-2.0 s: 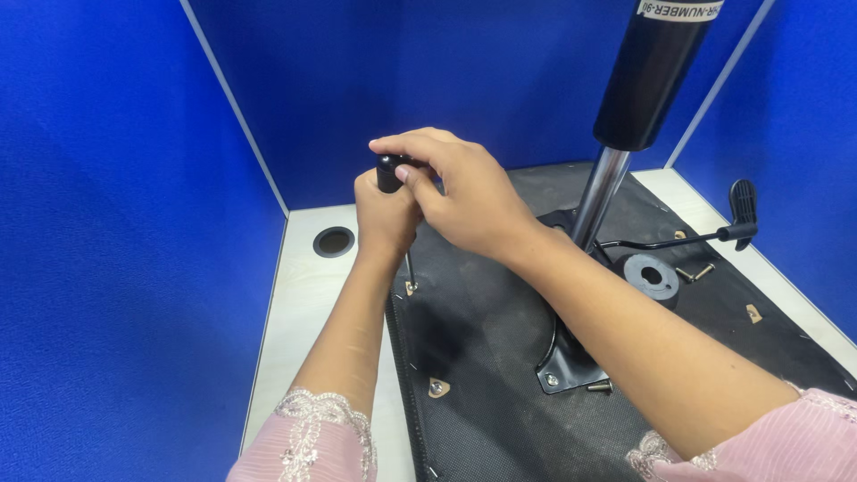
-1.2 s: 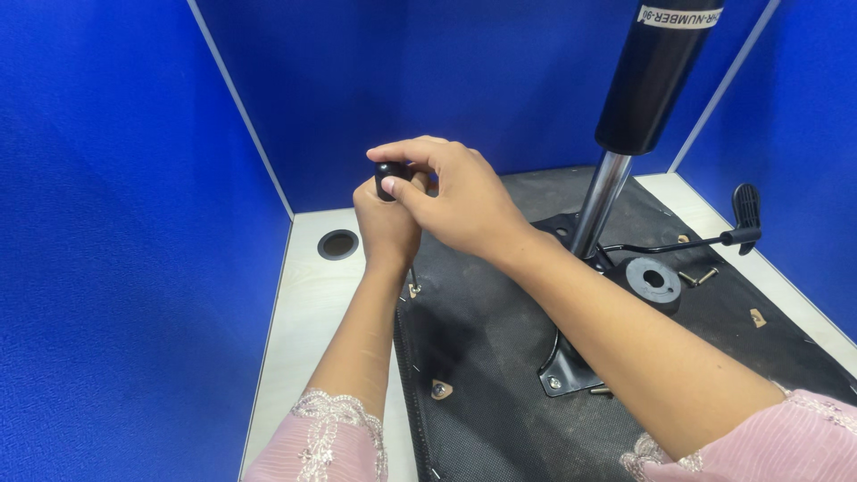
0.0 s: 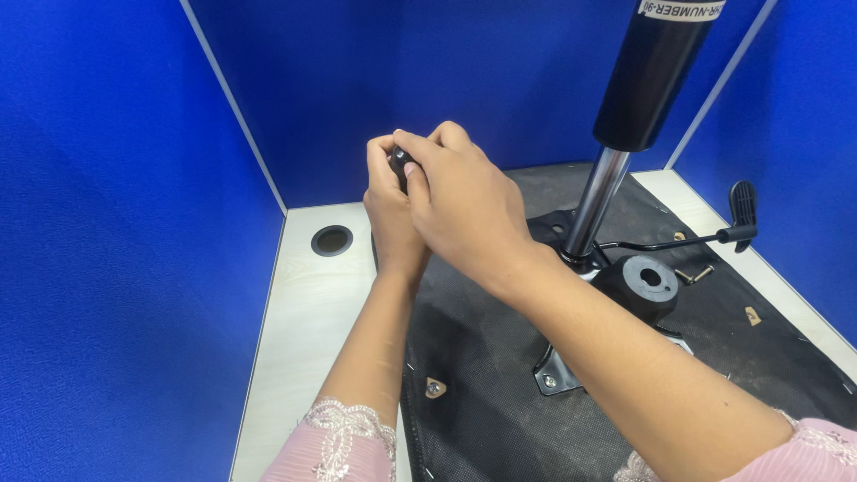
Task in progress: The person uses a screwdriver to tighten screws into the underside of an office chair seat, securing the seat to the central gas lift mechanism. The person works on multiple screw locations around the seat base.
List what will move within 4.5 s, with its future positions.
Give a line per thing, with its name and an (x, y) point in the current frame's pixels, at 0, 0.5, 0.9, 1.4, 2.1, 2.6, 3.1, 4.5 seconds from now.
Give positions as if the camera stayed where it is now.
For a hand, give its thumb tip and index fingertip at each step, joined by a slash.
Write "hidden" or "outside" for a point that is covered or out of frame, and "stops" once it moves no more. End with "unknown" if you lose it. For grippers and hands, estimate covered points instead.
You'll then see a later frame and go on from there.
black-handled screwdriver: (404, 212) (403, 220) (397, 228) (398, 219) (399, 231) (396, 221) (397, 226) (418, 236)
left hand: (434, 161)/(412, 155) (417, 162)/(419, 178) (401, 186)/(421, 179) (434, 179)/(402, 181) (419, 195)/(421, 202) (425, 169)/(386, 157) (432, 175)/(426, 178) (452, 214)/(454, 197)
right hand: (412, 168)/(398, 138) (396, 183)/(401, 148) (378, 176)/(373, 140) (373, 174)/(389, 159) (391, 184)/(373, 158) (382, 172)/(381, 155) (380, 198)/(371, 162) (430, 198)/(403, 173)

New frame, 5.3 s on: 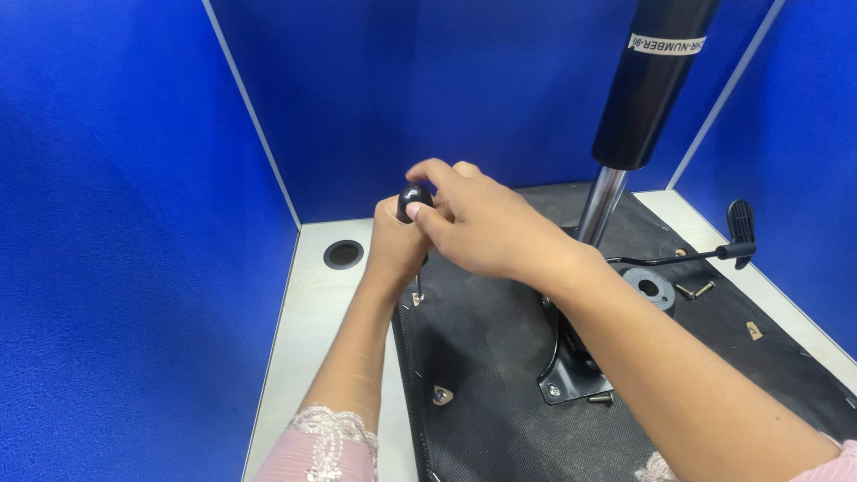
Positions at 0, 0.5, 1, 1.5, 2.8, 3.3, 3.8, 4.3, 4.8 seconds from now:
black-handled screwdriver: (418, 238) (424, 228) (416, 224) (428, 233) (422, 227) (415, 227) (411, 233) (418, 232) (407, 224)
left hand: (448, 205)/(444, 219) (455, 193)/(413, 178) (446, 202)/(403, 180) (461, 186)/(444, 215) (452, 172)/(446, 188) (412, 163)/(435, 182) (431, 166)/(431, 209) (444, 170)/(426, 196) (411, 162)/(419, 179)
right hand: (416, 211)/(413, 181) (421, 195)/(453, 194) (464, 205)/(431, 212) (427, 307)/(439, 298) (423, 301)/(428, 293) stops

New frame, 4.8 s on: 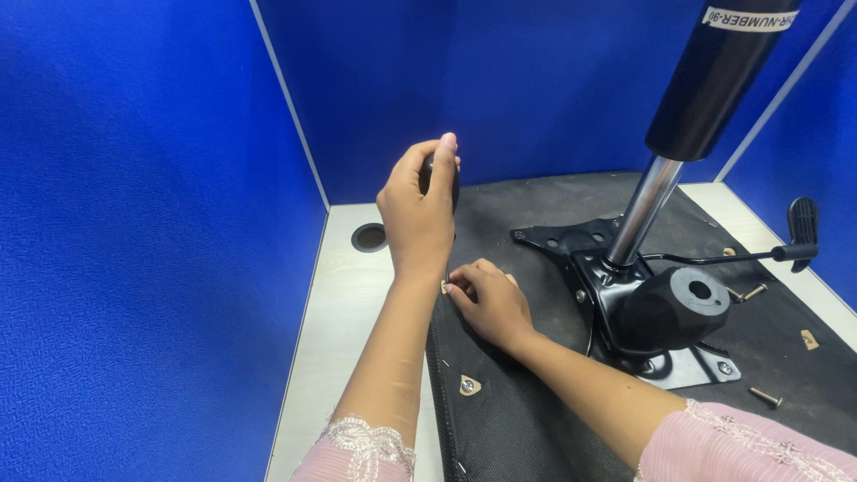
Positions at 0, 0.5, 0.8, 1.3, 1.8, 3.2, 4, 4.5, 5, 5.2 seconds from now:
black-handled screwdriver: (441, 212) (444, 216) (438, 218) (459, 223) (464, 220) (440, 216) (439, 221) (448, 223) (459, 215) (449, 211)
left hand: (450, 145)/(456, 163) (442, 153)/(466, 180) (471, 141)/(462, 192) (492, 170)/(465, 182) (515, 166)/(472, 188) (446, 161)/(459, 180) (456, 168)/(460, 192) (467, 173)/(472, 191) (429, 229)/(450, 229) (457, 299)/(438, 272)
right hand: (449, 290)/(453, 284) (450, 292)/(458, 289) (450, 292)/(454, 285) (448, 294)/(459, 281) (451, 290)/(458, 277) (447, 292)/(454, 281) (450, 293)/(459, 283) (486, 233)/(481, 197) (463, 175)/(444, 141) (448, 162)/(432, 138)

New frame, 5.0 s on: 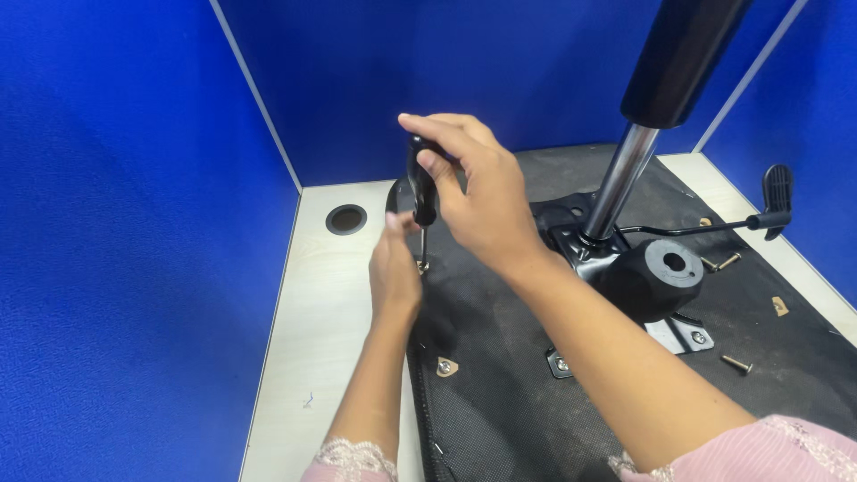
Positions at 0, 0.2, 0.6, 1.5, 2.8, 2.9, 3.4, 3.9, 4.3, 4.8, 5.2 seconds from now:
black-handled screwdriver: (423, 195) (414, 192) (404, 186) (415, 191) (419, 197) (413, 196) (430, 194) (416, 192) (443, 195) (438, 198) (475, 199)
left hand: (398, 212)/(421, 211) (431, 283)/(411, 256) (427, 267)/(412, 258) stops
right hand: (425, 153)/(403, 116) (410, 140)/(392, 114) (386, 139)/(377, 121) (384, 146)/(410, 138) (410, 153)/(412, 143) (400, 156)/(404, 147) (411, 121)/(456, 134) (401, 136)/(409, 138) (429, 124)/(465, 140) (445, 148)/(442, 135) (471, 140)/(505, 148)

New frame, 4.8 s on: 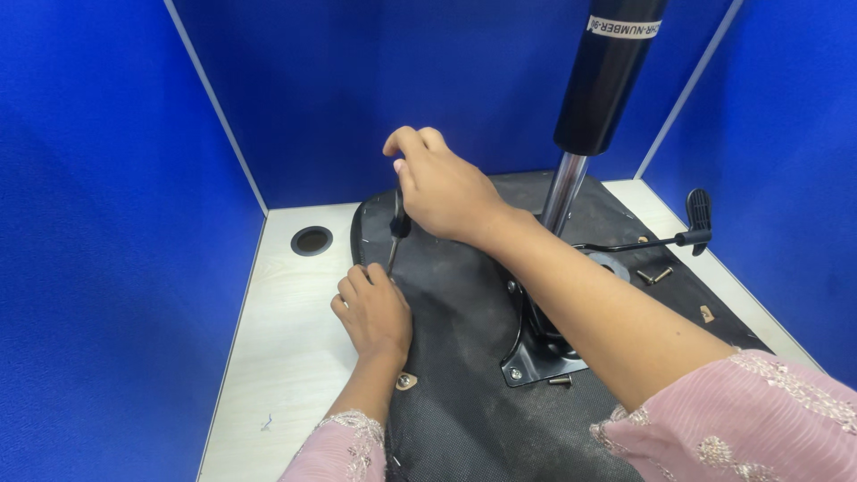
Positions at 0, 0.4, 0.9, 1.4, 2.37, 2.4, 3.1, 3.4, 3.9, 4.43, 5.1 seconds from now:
black-handled screwdriver: (400, 216) (434, 216) (396, 222) (400, 222) (377, 223) (376, 223) (392, 226) (400, 226) (392, 220) (390, 218) (371, 219)
right hand: (406, 169)/(404, 158) (429, 162)/(462, 170) (388, 186)/(403, 164) (359, 174)/(417, 186) (356, 185)/(361, 167) (356, 186)/(362, 169) (381, 180)/(389, 159) (394, 188)/(398, 164) (383, 196)/(386, 163) (364, 169)/(409, 168) (333, 174)/(373, 169)

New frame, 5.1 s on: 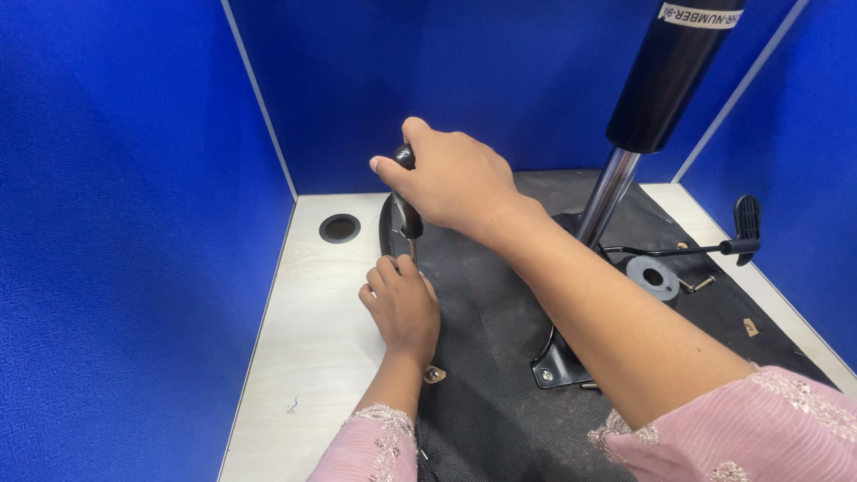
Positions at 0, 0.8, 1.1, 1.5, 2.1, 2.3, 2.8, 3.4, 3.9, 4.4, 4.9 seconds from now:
black-handled screwdriver: (410, 209) (399, 212) (395, 214) (395, 213) (410, 210) (411, 209) (398, 206) (424, 212) (414, 209) (431, 200) (418, 196)
left hand: (417, 275)/(408, 269) (419, 274)/(405, 266) (420, 277)/(404, 270) (419, 277)/(405, 270) (419, 277)/(407, 273) (419, 277)/(406, 271) (419, 275)/(405, 268) (420, 273)/(407, 270) (418, 276)/(405, 264) (422, 267)/(415, 268) (425, 247)/(416, 253)
right hand: (376, 160)/(415, 157) (363, 147)/(343, 157) (355, 140)/(361, 182) (393, 158)/(372, 179) (402, 158)/(389, 169) (398, 155)/(391, 163) (360, 146)/(373, 151) (401, 149)/(445, 193) (376, 136)/(350, 138) (410, 94)/(411, 142) (393, 96)/(391, 139)

